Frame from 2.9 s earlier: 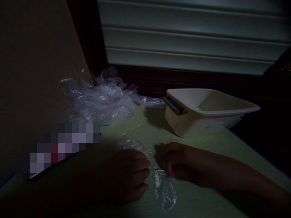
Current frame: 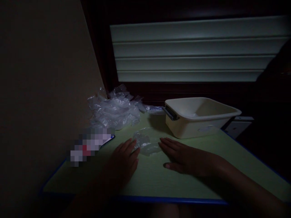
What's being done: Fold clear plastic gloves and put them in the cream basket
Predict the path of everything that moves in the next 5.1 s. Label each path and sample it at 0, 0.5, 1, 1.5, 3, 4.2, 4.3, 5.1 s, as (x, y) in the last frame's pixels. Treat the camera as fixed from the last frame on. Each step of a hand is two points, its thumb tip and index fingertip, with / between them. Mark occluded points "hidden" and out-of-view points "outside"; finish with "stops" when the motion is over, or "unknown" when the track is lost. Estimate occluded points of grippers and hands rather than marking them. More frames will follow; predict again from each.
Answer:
clear plastic glove: (147, 143) (143, 143) (144, 145) (144, 147) (152, 161) (152, 164) (152, 164) (154, 160)
left hand: (136, 159)/(142, 150) (139, 163)/(141, 154) (145, 168)/(144, 155) (139, 170)/(140, 155) (143, 152)/(144, 155) (138, 142)/(137, 132) stops
right hand: (166, 169)/(159, 145) (163, 150)/(159, 136) (158, 151)/(158, 145) (158, 147)/(155, 143) (162, 139)/(160, 141) (162, 135)/(160, 135) (160, 137)/(159, 135) (162, 133)/(160, 133)

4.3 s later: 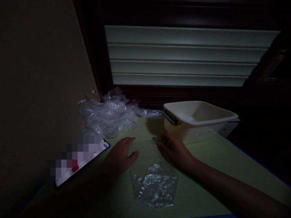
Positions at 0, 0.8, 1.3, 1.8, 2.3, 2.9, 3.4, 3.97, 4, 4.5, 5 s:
left hand: (136, 151)/(136, 139) (135, 149)/(134, 139) (135, 151)/(135, 140) (136, 150)/(134, 138) (135, 149)/(135, 149) (135, 149)/(135, 149) (133, 150)/(136, 150) (131, 150)/(138, 152) (131, 150)/(138, 153) (133, 153)/(141, 158) (133, 153)/(141, 157)
right hand: (160, 144)/(159, 142) (163, 139)/(161, 140) (160, 142)/(158, 141) (161, 139)/(159, 142) (163, 138)/(162, 139) (159, 144)/(158, 145) (160, 147)/(159, 149) (163, 151)/(156, 152) (163, 152)/(156, 152) (159, 153)/(147, 146) (163, 153)/(153, 153)

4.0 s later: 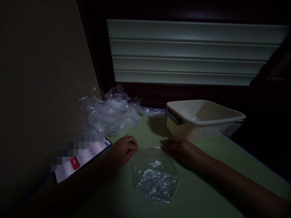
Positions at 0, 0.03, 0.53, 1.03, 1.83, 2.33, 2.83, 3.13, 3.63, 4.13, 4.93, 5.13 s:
clear plastic glove: (155, 174) (155, 174) (154, 173) (153, 171) (153, 170) (153, 165) (153, 165) (153, 165) (153, 166) (153, 169) (154, 175) (155, 174)
left hand: (133, 148)/(140, 151) (133, 148)/(140, 151) (135, 152)/(143, 157) (134, 152)/(142, 156) (134, 148)/(142, 144) (138, 150)/(140, 150) (138, 153)/(141, 149) (138, 152)/(141, 148) (138, 152)/(141, 154) (139, 153)/(141, 157) (135, 168)/(149, 170) (133, 173)/(143, 177)
right hand: (166, 151)/(159, 151) (166, 151)/(159, 151) (161, 152)/(150, 145) (166, 153)/(156, 152) (165, 146)/(163, 149) (167, 145)/(164, 143) (166, 151)/(163, 147) (166, 150)/(165, 150) (166, 150)/(166, 151) (172, 156)/(164, 160) (161, 166)/(153, 165) (160, 165)/(152, 162)

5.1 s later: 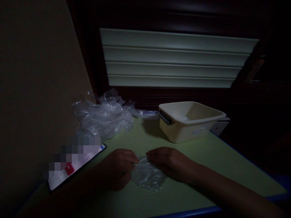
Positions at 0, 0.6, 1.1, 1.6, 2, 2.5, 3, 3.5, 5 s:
clear plastic glove: (148, 173) (149, 173) (147, 170) (148, 164) (148, 160) (148, 159) (148, 160) (151, 162) (147, 163)
left hand: (128, 173)/(137, 176) (129, 167)/(133, 173) (130, 162)/(135, 168) (137, 159)/(138, 156) (136, 163)/(139, 151) (136, 159)/(138, 150) (135, 158)/(134, 160) (134, 160)/(137, 163) (132, 185)/(138, 166)
right hand: (154, 164)/(146, 162) (172, 198)/(157, 163) (157, 158)/(159, 157) (159, 153)/(159, 153) (160, 158)/(156, 144) (158, 157)/(157, 151) (159, 157)/(160, 157) (172, 154)/(157, 148) (160, 176)/(157, 154)

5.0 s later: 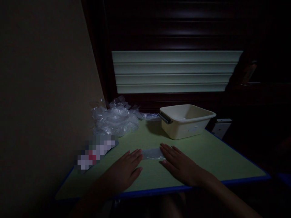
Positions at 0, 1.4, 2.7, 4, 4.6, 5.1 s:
clear plastic glove: (152, 154) (145, 145) (144, 150) (143, 149) (146, 147) (146, 147)
left hand: (140, 169)/(144, 157) (152, 162)/(153, 151) (142, 165)/(146, 158) (139, 153)/(139, 153) (146, 156)/(146, 155) (145, 155)/(148, 152)
right hand: (162, 163)/(159, 148) (153, 153)/(145, 147) (152, 153)/(147, 156) (148, 153)/(147, 148) (151, 153)/(148, 153) (152, 157)/(148, 154)

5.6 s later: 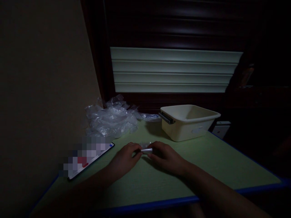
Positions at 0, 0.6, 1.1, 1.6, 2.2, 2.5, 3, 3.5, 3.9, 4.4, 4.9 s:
clear plastic glove: (145, 149) (143, 151) (142, 150) (145, 155) (146, 152) (147, 152) (181, 118) (190, 107) (185, 116) (185, 120) (185, 124)
left hand: (140, 153)/(142, 153) (140, 151)/(142, 147) (138, 149)/(134, 151) (142, 154)/(142, 155) (144, 150)/(142, 150) (144, 149)/(143, 150) (153, 120)/(152, 120) (172, 117)/(167, 111) stops
right hand: (149, 155)/(147, 152) (149, 152)/(146, 148) (147, 156)/(143, 156) (147, 152)/(144, 148) (148, 148)/(148, 149) (149, 147)/(148, 147) (188, 119)/(183, 119) (189, 105)/(189, 105) (182, 114)/(181, 113) unknown

